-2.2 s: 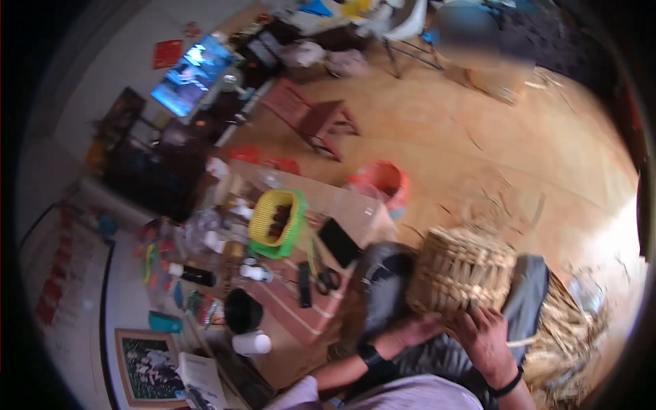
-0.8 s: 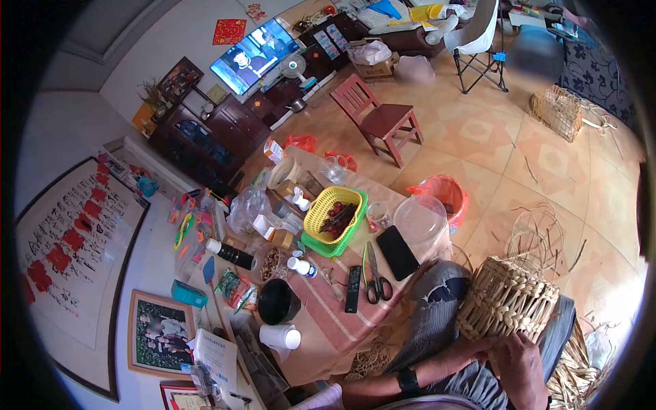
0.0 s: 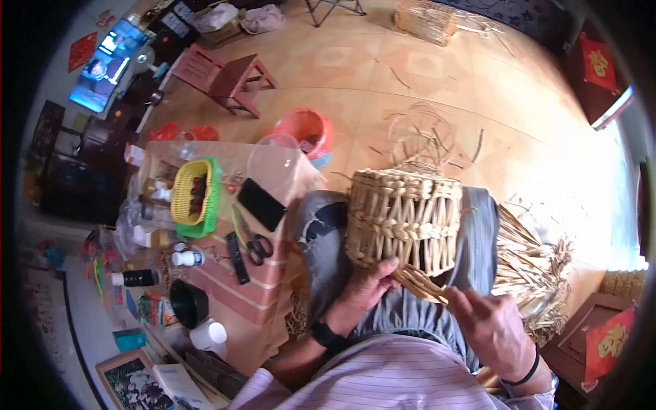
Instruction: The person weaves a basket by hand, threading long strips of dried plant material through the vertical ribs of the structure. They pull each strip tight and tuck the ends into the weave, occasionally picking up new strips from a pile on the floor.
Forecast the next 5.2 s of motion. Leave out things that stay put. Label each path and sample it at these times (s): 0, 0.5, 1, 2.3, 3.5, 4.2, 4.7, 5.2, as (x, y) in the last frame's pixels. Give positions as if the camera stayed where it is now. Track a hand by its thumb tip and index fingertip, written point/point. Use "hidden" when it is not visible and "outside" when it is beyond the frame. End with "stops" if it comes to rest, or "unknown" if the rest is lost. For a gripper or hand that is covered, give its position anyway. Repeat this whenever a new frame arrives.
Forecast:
dried straw weaving strip: (422, 284) (431, 288) (436, 276) hidden hidden hidden hidden hidden
left hand: (393, 261)/(396, 249) (391, 281)/(397, 251) (399, 283)/(401, 257) (410, 261)/(407, 248) (398, 261)/(415, 249) (408, 261)/(406, 242) stops
right hand: (461, 315)/(453, 295) (469, 275)/(477, 264) (426, 301)/(422, 272) (415, 269)/(419, 256) (413, 270)/(416, 261) (422, 274)/(422, 270) (420, 272)/(422, 268) (411, 282)/(415, 277)

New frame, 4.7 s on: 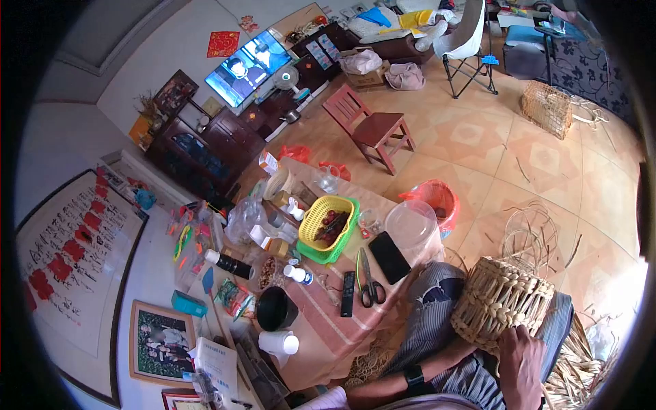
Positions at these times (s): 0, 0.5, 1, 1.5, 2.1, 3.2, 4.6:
left hand: (490, 341)/(495, 325) (490, 343)/(495, 328) (490, 343)/(495, 326) (493, 347)/(498, 327) (489, 362)/(500, 343) (492, 350)/(496, 343) (497, 344)/(501, 325)
right hand: (504, 348)/(507, 345) (496, 354)/(500, 351) (504, 345)/(506, 344) (495, 346)/(497, 342) (512, 353)/(516, 347) (498, 357)/(506, 354) (506, 375)/(511, 362)

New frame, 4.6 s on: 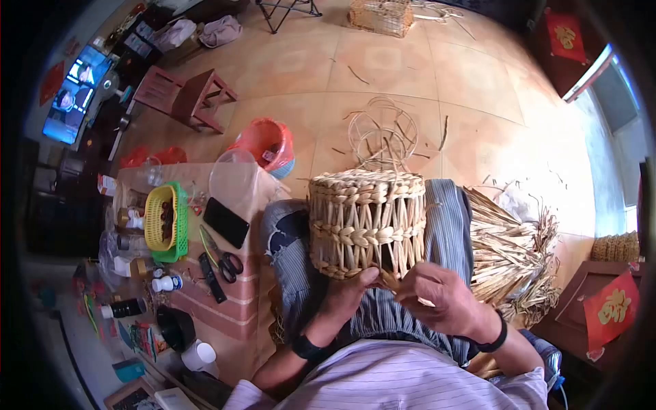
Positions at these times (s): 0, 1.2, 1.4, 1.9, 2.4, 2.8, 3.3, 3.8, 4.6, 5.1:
dried straw weaving strip: (393, 283) (399, 284) (404, 277) (417, 277) (416, 278) (397, 270) (386, 275) (398, 259) (474, 266) (418, 278)
left hand: (375, 269)/(372, 244) (371, 278)/(362, 245) (375, 286)/(371, 250) (380, 274)/(381, 255) (379, 267)/(380, 255) (368, 266)/(376, 246) (358, 259)/(366, 236) (383, 273)/(382, 247) (376, 272)/(380, 246) (363, 260)/(363, 237)
right hand: (404, 304)/(400, 290) (409, 278)/(421, 266) (399, 302)/(410, 284) (410, 308)/(419, 290) (393, 315)/(405, 307) (413, 262)/(421, 265) (396, 260)/(394, 246) (403, 259)/(413, 252) (397, 257)/(400, 246) (432, 239)/(431, 235)

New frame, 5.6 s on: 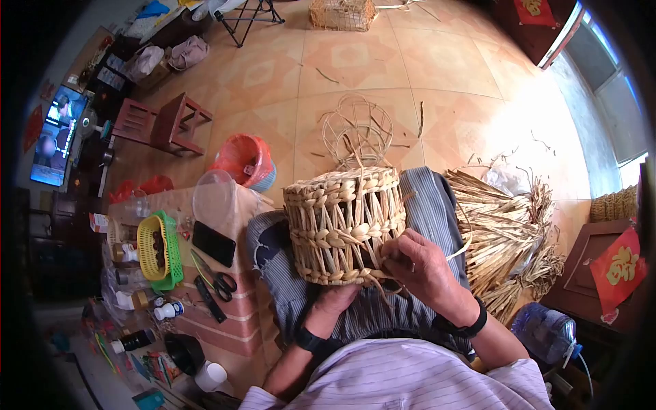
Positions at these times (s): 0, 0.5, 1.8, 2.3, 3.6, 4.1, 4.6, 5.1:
dried straw weaving strip: (456, 252) (458, 252) (411, 263) (417, 260) (376, 291) (380, 289) (381, 287) (377, 292)
left hand: (369, 281)/(355, 250) (367, 273)/(361, 251) (364, 282)/(361, 260) (366, 282)/(362, 256) (373, 264)/(371, 242) (375, 275)/(374, 252) (360, 270)/(377, 248) (369, 260)/(388, 248)
right hand: (389, 264)/(391, 254) (389, 269)/(392, 263) (414, 282)/(415, 278) (391, 284)/(391, 281) (383, 270)/(383, 267) (384, 253)/(387, 252) (385, 257)/(385, 251) (383, 261)/(379, 256)

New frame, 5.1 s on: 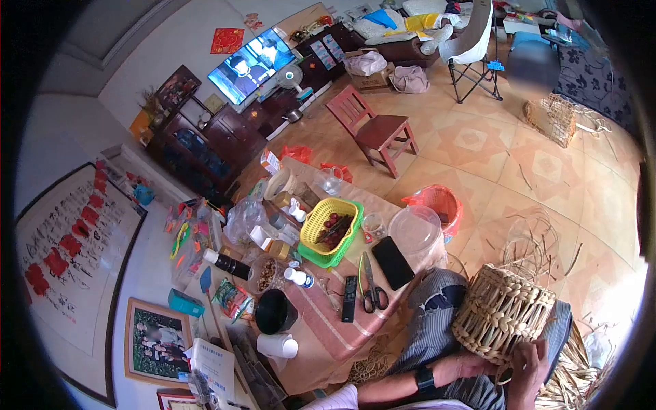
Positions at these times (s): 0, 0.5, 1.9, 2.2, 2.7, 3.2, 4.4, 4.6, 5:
woven straw basket: (503, 312) (503, 312) (500, 319) (496, 319) (502, 316) (508, 316) (519, 321) (511, 322) (508, 318)
dried straw weaving strip: (501, 373) (507, 372) (510, 377) (506, 384) (518, 367) (518, 364) (502, 381) (479, 387) (482, 386)
left hand: (497, 351)/(512, 350) (495, 352)/(510, 353) (485, 367)/(492, 350) (481, 358)/(491, 339) (468, 361)/(480, 339) (480, 362)/(496, 346) (495, 356)/(503, 343) (467, 360)/(478, 357) (479, 355)/(486, 358)
right hand: (519, 354)/(521, 349) (528, 357)/(531, 355) (536, 356)/(542, 356) (542, 360)/(544, 358) (519, 364)/(525, 356) (520, 364)/(527, 355) (512, 375)/(519, 354) (497, 378)/(499, 363) (491, 372)/(499, 368)

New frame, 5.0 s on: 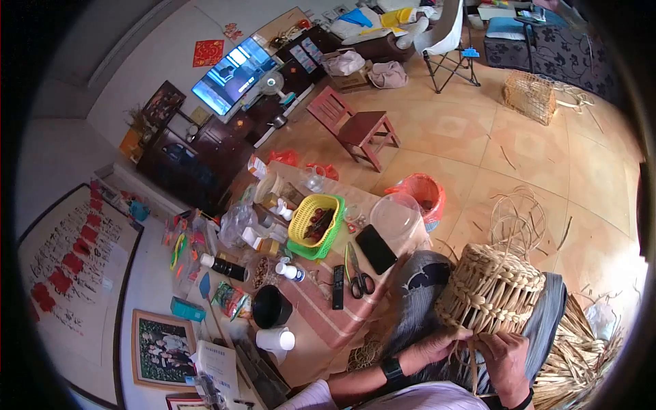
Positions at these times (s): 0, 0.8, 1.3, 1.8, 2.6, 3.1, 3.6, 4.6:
dried straw weaving strip: (473, 361) (466, 345) (480, 350) (514, 353) (499, 356) (483, 341) (523, 375) (473, 347)
left hand: (467, 331)/(475, 334) (470, 333)/(478, 314) (472, 331)/(477, 310) (465, 331)/(472, 316) (471, 342)/(479, 329) (477, 333)/(482, 322) (479, 334)/(483, 329) (477, 335)/(491, 331)
right hand: (479, 346)/(485, 340) (462, 372)/(465, 358) (488, 379)/(492, 363) (555, 367)/(558, 369) (476, 367)/(484, 362) (500, 331)/(507, 331) (487, 327)/(492, 325) (488, 335)/(493, 335)

